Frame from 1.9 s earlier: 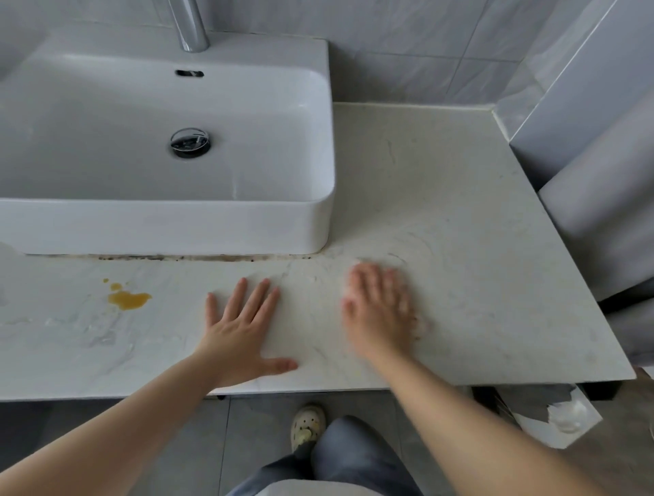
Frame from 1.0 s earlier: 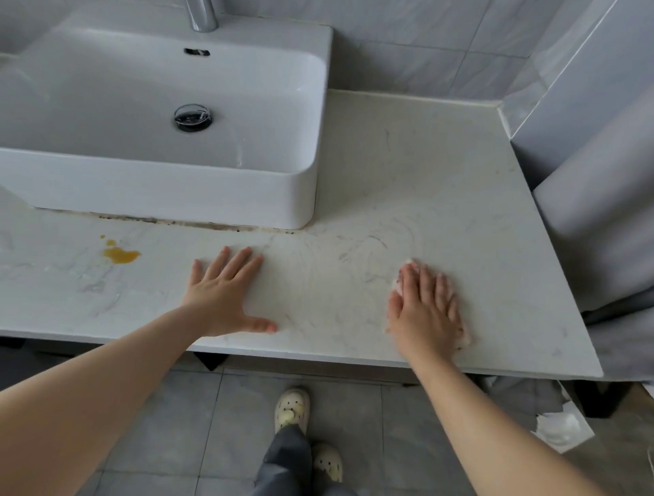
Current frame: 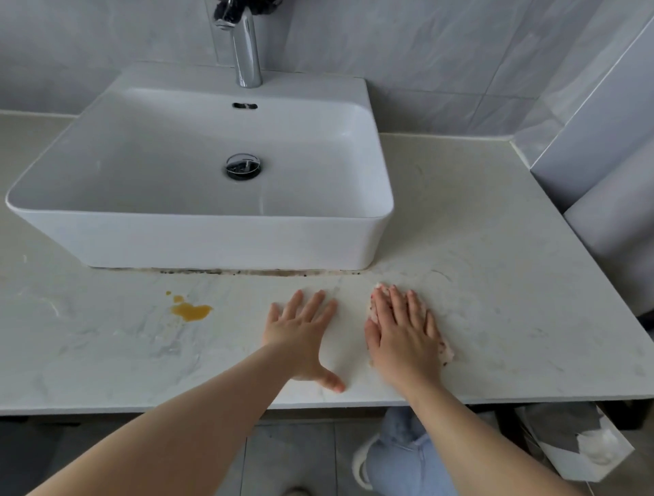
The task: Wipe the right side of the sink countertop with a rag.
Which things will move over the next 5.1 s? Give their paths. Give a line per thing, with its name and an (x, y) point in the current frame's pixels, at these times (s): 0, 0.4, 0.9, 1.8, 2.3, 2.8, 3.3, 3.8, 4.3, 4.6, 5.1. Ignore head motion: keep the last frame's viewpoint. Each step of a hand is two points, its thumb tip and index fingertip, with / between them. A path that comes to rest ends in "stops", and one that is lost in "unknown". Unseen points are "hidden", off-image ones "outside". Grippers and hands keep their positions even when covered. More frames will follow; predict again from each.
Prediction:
pink spotted rag: (408, 326) (402, 310) (373, 317) (361, 296) (350, 335) (347, 342) (342, 353) (300, 350) (329, 314) (261, 344) (304, 301)
left hand: (342, 381)/(333, 292) (343, 381)/(331, 289) (345, 380)/(323, 286) (298, 378)/(282, 288) (297, 377)/(282, 288) (297, 377)/(280, 286) (295, 349)/(280, 284) (206, 336)/(178, 294) (176, 335)/(126, 302) (178, 335)/(126, 304) (173, 335)/(130, 306)
right hand: (368, 322)/(377, 290) (359, 307)/(369, 278) (336, 318)/(339, 294) (316, 313)/(313, 282) (296, 352)/(295, 317) (302, 349)/(299, 315) (312, 338)/(304, 312) (279, 364)/(276, 332) (299, 323)/(297, 291) (245, 349)/(237, 314) (282, 313)/(286, 274)

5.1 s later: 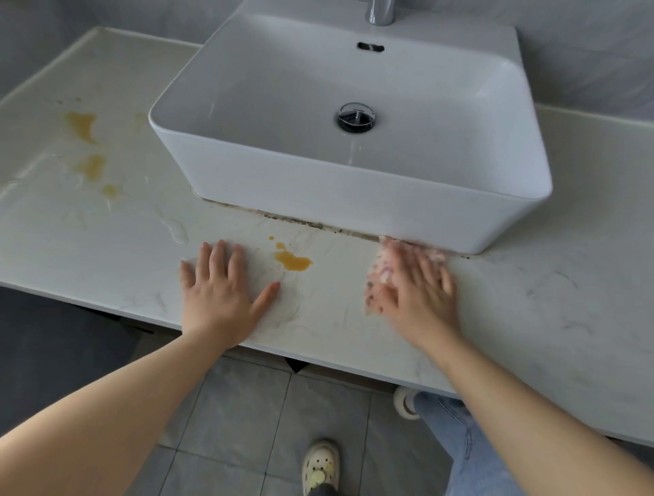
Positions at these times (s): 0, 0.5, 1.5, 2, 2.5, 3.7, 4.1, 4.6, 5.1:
pink spotted rag: (407, 276) (417, 279) (355, 322) (367, 296) (364, 287) (287, 265) (291, 256) (303, 261) (318, 258)
left hand: (277, 281)/(235, 243) (276, 281)/(234, 244) (276, 282)/(235, 249) (276, 281)/(235, 248) (277, 283)/(236, 248) (233, 285)/(230, 263) (211, 276)/(208, 243) (194, 273)/(188, 232) (190, 268)/(188, 226)
right hand: (383, 283)/(389, 243) (366, 290)/(372, 257) (351, 329)/(350, 292) (340, 305)/(350, 277) (335, 296)/(344, 261) (258, 273)/(263, 246) (258, 260)/(265, 239) (269, 264)/(283, 238) (278, 252)/(300, 228)

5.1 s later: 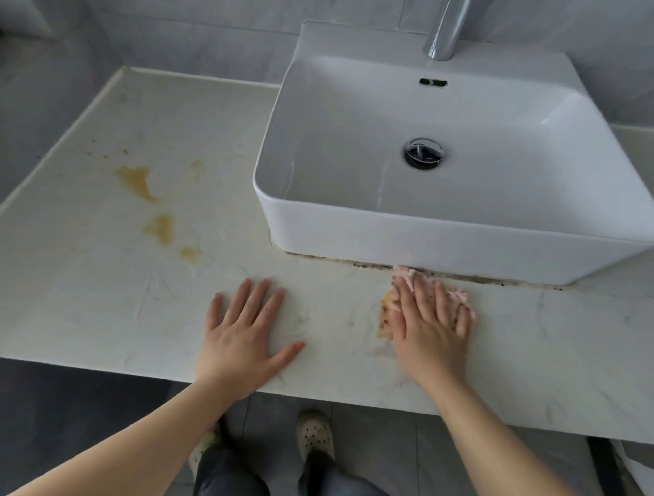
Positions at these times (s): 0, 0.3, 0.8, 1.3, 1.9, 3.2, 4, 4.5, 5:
pink spotted rag: (424, 307) (401, 318) (429, 304) (427, 311) (430, 314) (342, 357) (416, 313) (353, 297) (316, 312)
left hand: (299, 333)/(278, 283) (287, 322)/(276, 289) (285, 321)/(274, 287) (262, 315)/(263, 295) (260, 321)/(264, 292) (253, 320)/(261, 295) (253, 320)/(260, 295) (246, 320)/(254, 301) (111, 307)/(121, 249)
right hand: (384, 304)/(391, 273) (372, 323)/(370, 291) (387, 301)/(395, 269) (385, 311)/(398, 275) (391, 301)/(408, 272) (312, 368)/(317, 332) (358, 308)/(375, 275) (311, 293)/(329, 261) (256, 303)/(284, 271)

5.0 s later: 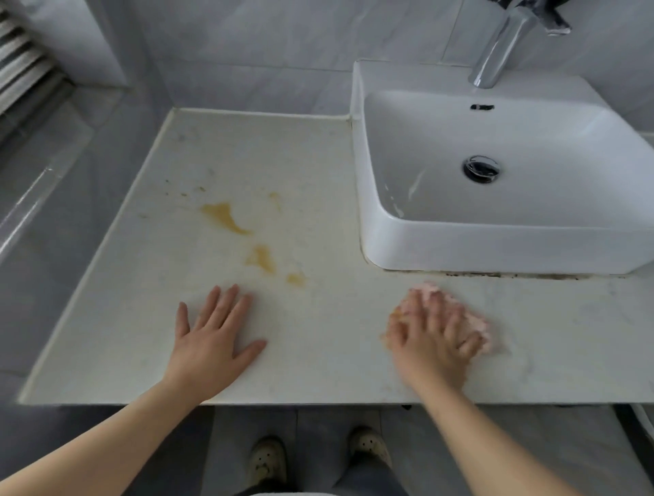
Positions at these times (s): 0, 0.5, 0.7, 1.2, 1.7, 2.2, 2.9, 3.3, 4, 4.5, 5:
pink spotted rag: (437, 322) (348, 333) (356, 344) (306, 353) (300, 340) (333, 323) (179, 348) (148, 309) (238, 337) (235, 313) (217, 276)
left hand: (257, 339)/(240, 284) (233, 356)/(223, 290) (240, 358)/(231, 292) (199, 365)/(202, 300) (168, 366)/(166, 305) (179, 366)/(166, 308) (93, 382)/(80, 344) (85, 376)/(79, 337) (158, 326)/(148, 283) (157, 307)/(144, 266) (142, 302)/(144, 265)
right hand: (376, 321)/(392, 288) (305, 338)/(320, 298) (315, 359)/(325, 321) (280, 366)/(288, 321) (259, 358)/(272, 317) (298, 322)/(314, 289) (138, 390)/(151, 358) (110, 331)/(104, 296) (219, 351)/(225, 312) (196, 336)/(201, 299) (185, 299)/(195, 267)

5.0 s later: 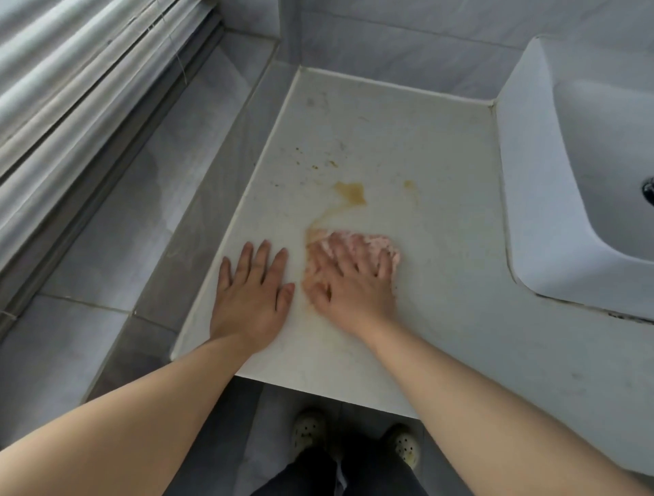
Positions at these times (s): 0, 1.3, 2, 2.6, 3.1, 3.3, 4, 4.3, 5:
pink spotted rag: (352, 265) (335, 221) (360, 252) (327, 293) (374, 254) (393, 194) (389, 198) (420, 166) (363, 152)
left hand: (288, 282)/(281, 239) (238, 289)/(243, 265) (253, 287)/(248, 269) (260, 283)/(252, 267) (316, 242)/(299, 207) (319, 242)/(299, 207) (320, 242)/(300, 206) (312, 224)/(290, 202) (307, 218)/(280, 194)
right hand: (319, 284)/(325, 249) (327, 229)/(327, 214) (343, 268)/(331, 253) (326, 301)/(316, 281) (376, 273)/(364, 254) (397, 206)/(386, 197) (403, 194)/(390, 182) (409, 176)/(407, 158) (385, 150)/(367, 141)

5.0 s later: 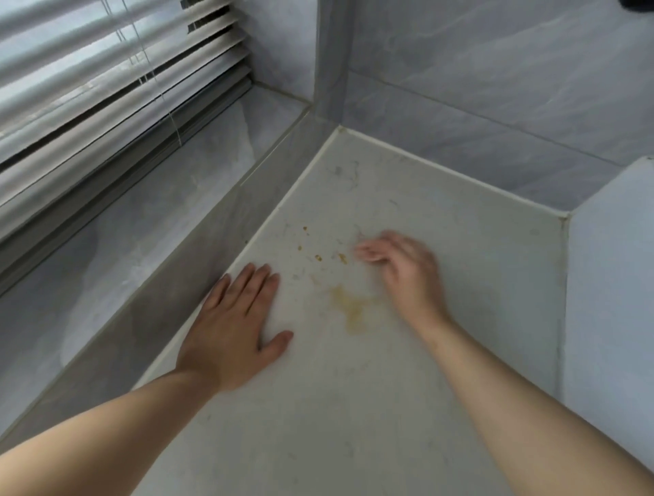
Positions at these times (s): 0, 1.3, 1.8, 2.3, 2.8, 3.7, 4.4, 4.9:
pink spotted rag: (382, 251) (335, 149) (420, 168) (321, 212) (310, 183) (255, 257) (268, 247) (303, 218)
left hand: (288, 326)/(269, 279) (288, 330)/(270, 277) (289, 329)/(270, 276) (288, 329)/(269, 276) (287, 329)/(270, 276) (247, 314)/(235, 312) (254, 313)/(241, 285) (272, 313)/(253, 282)
right hand: (410, 257)/(391, 236) (319, 160)/(327, 140) (411, 176)/(410, 162) (332, 221)/(312, 212) (303, 214)/(295, 192) (257, 261)/(241, 259) (278, 263)/(252, 254) (303, 231)/(283, 215)

